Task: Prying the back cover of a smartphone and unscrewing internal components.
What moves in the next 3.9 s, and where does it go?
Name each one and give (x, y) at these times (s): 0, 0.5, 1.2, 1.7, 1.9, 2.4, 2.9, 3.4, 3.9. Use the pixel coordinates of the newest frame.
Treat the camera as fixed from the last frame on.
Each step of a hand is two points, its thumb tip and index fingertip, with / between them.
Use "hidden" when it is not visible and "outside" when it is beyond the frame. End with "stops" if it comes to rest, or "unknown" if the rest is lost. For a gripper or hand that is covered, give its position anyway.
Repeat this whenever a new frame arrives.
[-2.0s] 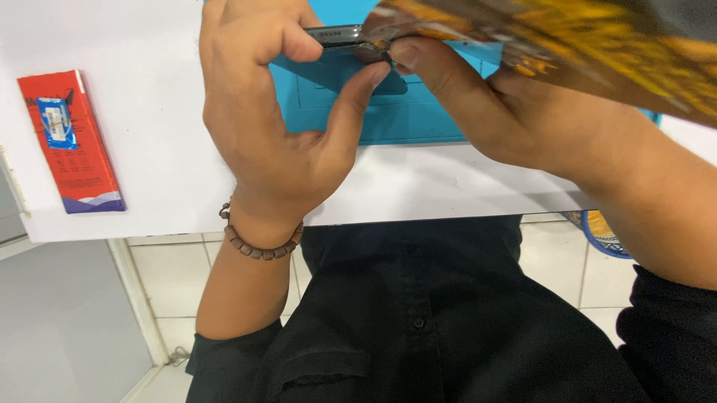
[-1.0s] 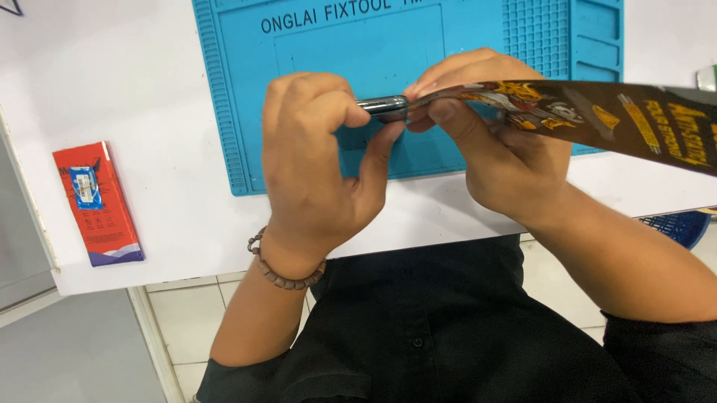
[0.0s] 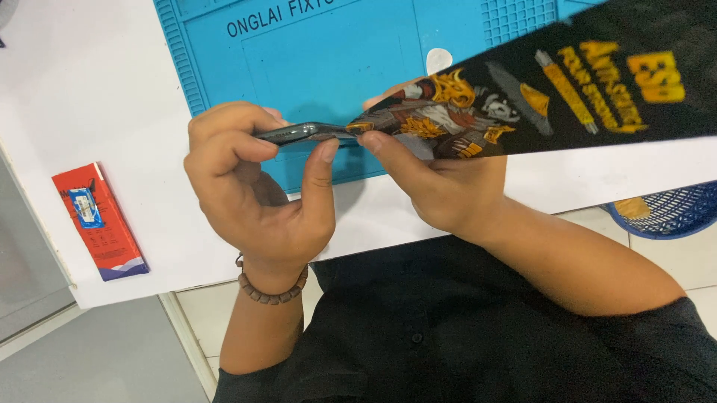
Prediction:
black smartphone with cracked back: (305, 137) (305, 124) (333, 129) (310, 106) (356, 167) (389, 233) (408, 273) (416, 272) (417, 269)
black ESD anti-static printed plastic card: (549, 90) (543, 158) (551, 100) (438, 157) (477, 43) (423, 113) (426, 158) (428, 164) (447, 167)
left hand: (326, 141)/(265, 150) (322, 131)/(274, 140) (342, 137)/(316, 138) (326, 157)/(325, 123) (352, 191)/(342, 155) (385, 247)/(368, 236) (404, 286)/(430, 264) (407, 287)/(428, 275) (406, 284)/(436, 245)
right hand: (373, 134)/(378, 114) (366, 116)/(369, 120) (395, 110)/(388, 101) (428, 161)/(384, 82) (412, 126)/(428, 67) (395, 197)/(392, 170) (429, 238)/(416, 197) (427, 235)/(406, 198) (429, 236)/(425, 217)

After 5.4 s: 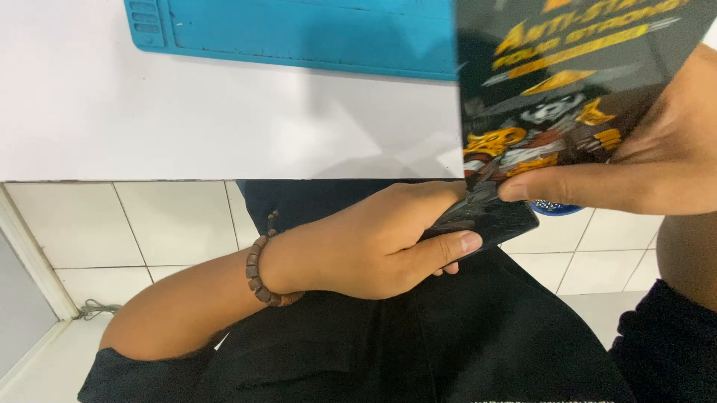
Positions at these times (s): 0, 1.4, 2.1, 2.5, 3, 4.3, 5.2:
black smartphone with cracked back: (476, 222) (471, 216) (463, 215) (466, 225) (463, 227) (393, 210) (373, 217)
black ESD anti-static printed plastic card: (555, 84) (513, 99) (479, 109) (512, 106) (477, 130) (552, 106) (540, 194)
left hand: (474, 240)/(465, 243) (467, 231)/(450, 241) (470, 232)/(463, 237) (448, 244)/(425, 246) (450, 240)/(409, 239) (372, 213)/(384, 181) (363, 204)/(353, 196)
right hand: (507, 195)/(499, 100) (478, 186)/(463, 139) (462, 191)/(455, 144) (491, 201)/(460, 136) (468, 208)/(443, 136) (466, 210)/(466, 158) (416, 238)/(428, 243)

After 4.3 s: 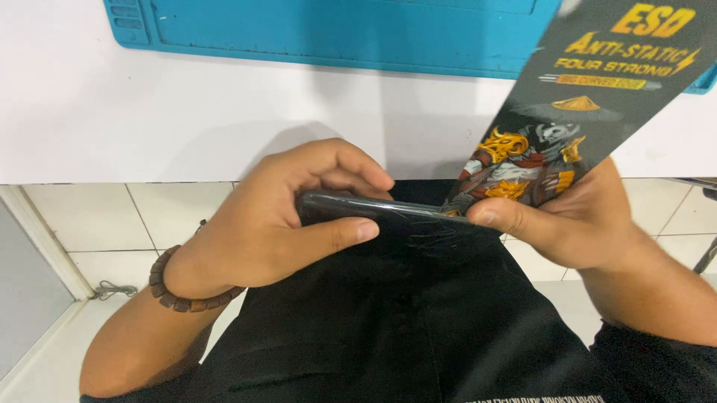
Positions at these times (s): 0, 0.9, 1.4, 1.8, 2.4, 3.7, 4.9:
black smartphone with cracked back: (398, 224) (376, 233) (375, 231) (371, 226) (372, 227) (379, 232) (398, 218)
black ESD anti-static printed plastic card: (577, 106) (559, 202) (559, 210) (556, 206) (553, 198) (555, 162) (553, 91)
left hand: (375, 227)/(389, 191) (366, 220)/(354, 209) (364, 211)/(350, 199) (361, 207)/(346, 196) (363, 207)/(348, 198) (379, 219)/(360, 205) (393, 193)/(374, 177)
right hand: (476, 218)/(479, 161) (423, 247)/(435, 250) (420, 236)/(442, 249) (420, 230)/(438, 238) (419, 225)/(436, 237) (422, 235)/(440, 213) (500, 204)/(487, 184)

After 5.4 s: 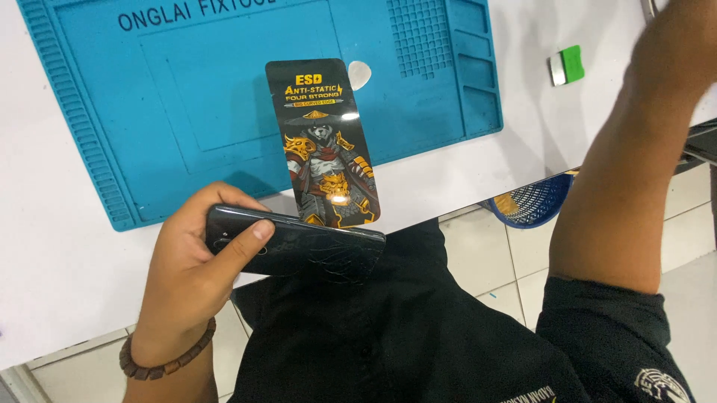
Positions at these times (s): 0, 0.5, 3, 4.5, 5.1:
black smartphone with cracked back: (297, 246) (279, 232) (299, 291) (312, 289) (311, 288)
black ESD anti-static printed plastic card: (322, 143) (280, 119) (353, 205) (444, 250) (452, 239)
left hand: (269, 222)/(260, 220) (242, 214)/(240, 207) (287, 278)/(284, 272) (305, 278)/(300, 271) (304, 278)/(299, 270)

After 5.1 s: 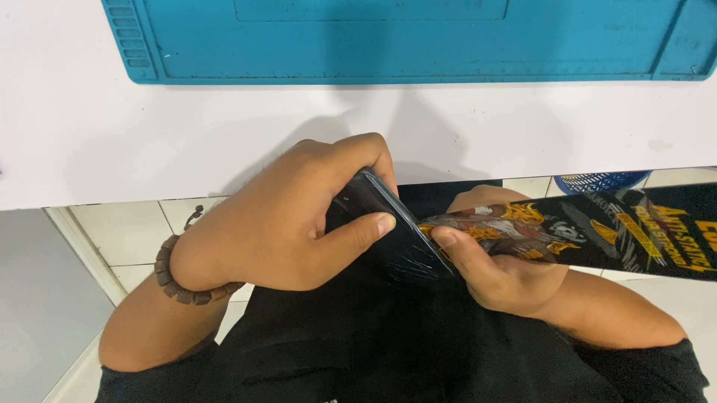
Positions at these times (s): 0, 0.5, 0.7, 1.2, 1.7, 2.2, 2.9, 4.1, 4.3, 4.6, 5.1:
black smartphone with cracked back: (394, 233) (393, 237) (396, 237) (397, 241) (407, 248) (402, 240) (431, 240) (412, 240) (413, 243) (415, 247) (417, 247)
black ESD anti-static printed plastic card: (588, 233) (588, 233) (588, 226) (592, 210) (587, 190) (606, 124) (612, 130) (595, 65) (580, 59) (570, 72) (499, 67)
left hand: (392, 218)/(384, 202) (391, 225)/(387, 204) (393, 225)/(390, 206) (396, 231)/(393, 205) (403, 238)/(389, 208) (355, 175)/(423, 165) (367, 200)/(345, 222) (376, 153)/(486, 208) (377, 157)/(483, 205) (382, 159)/(490, 218) (374, 158)/(495, 220)
right hand: (458, 226)/(432, 224) (439, 219)/(465, 231) (434, 214)/(454, 231) (437, 209)/(436, 211) (429, 194)/(444, 173) (447, 168)/(478, 172) (463, 190)/(492, 166) (450, 180)/(474, 163) (454, 180)/(475, 134) (439, 183)/(455, 143) (417, 188)/(430, 139)

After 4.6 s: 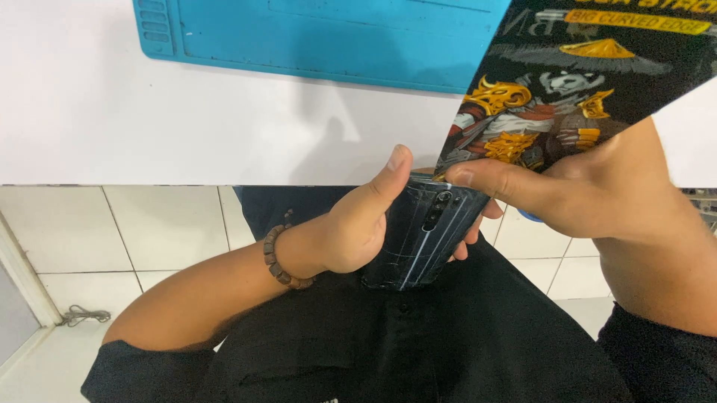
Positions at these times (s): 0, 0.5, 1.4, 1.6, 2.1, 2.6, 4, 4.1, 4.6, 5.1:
black smartphone with cracked back: (423, 233) (427, 232) (431, 232) (432, 231) (429, 227) (434, 229) (443, 231) (440, 232) (436, 233) (414, 210)
black ESD anti-static printed plastic card: (577, 76) (518, 67) (433, 79) (419, 73) (401, 64) (371, 82) (334, 125) (332, 130) (324, 129) (704, 133)
left hand: (402, 145)/(490, 210) (396, 143)/(495, 211) (402, 175)/(480, 222) (401, 176)/(482, 220) (397, 178)/(481, 212) (404, 180)/(485, 219) (410, 192)/(456, 232) (412, 191)/(458, 232) (419, 188)/(504, 207) (361, 209)/(403, 187)
right hand: (452, 171)/(470, 134) (433, 175)/(447, 129) (443, 189)/(409, 77) (437, 189)/(398, 81) (426, 172)/(381, 83) (420, 177)/(390, 133) (407, 192)/(436, 174) (404, 191)/(427, 174) (401, 194)/(429, 176) (496, 206)/(510, 178)

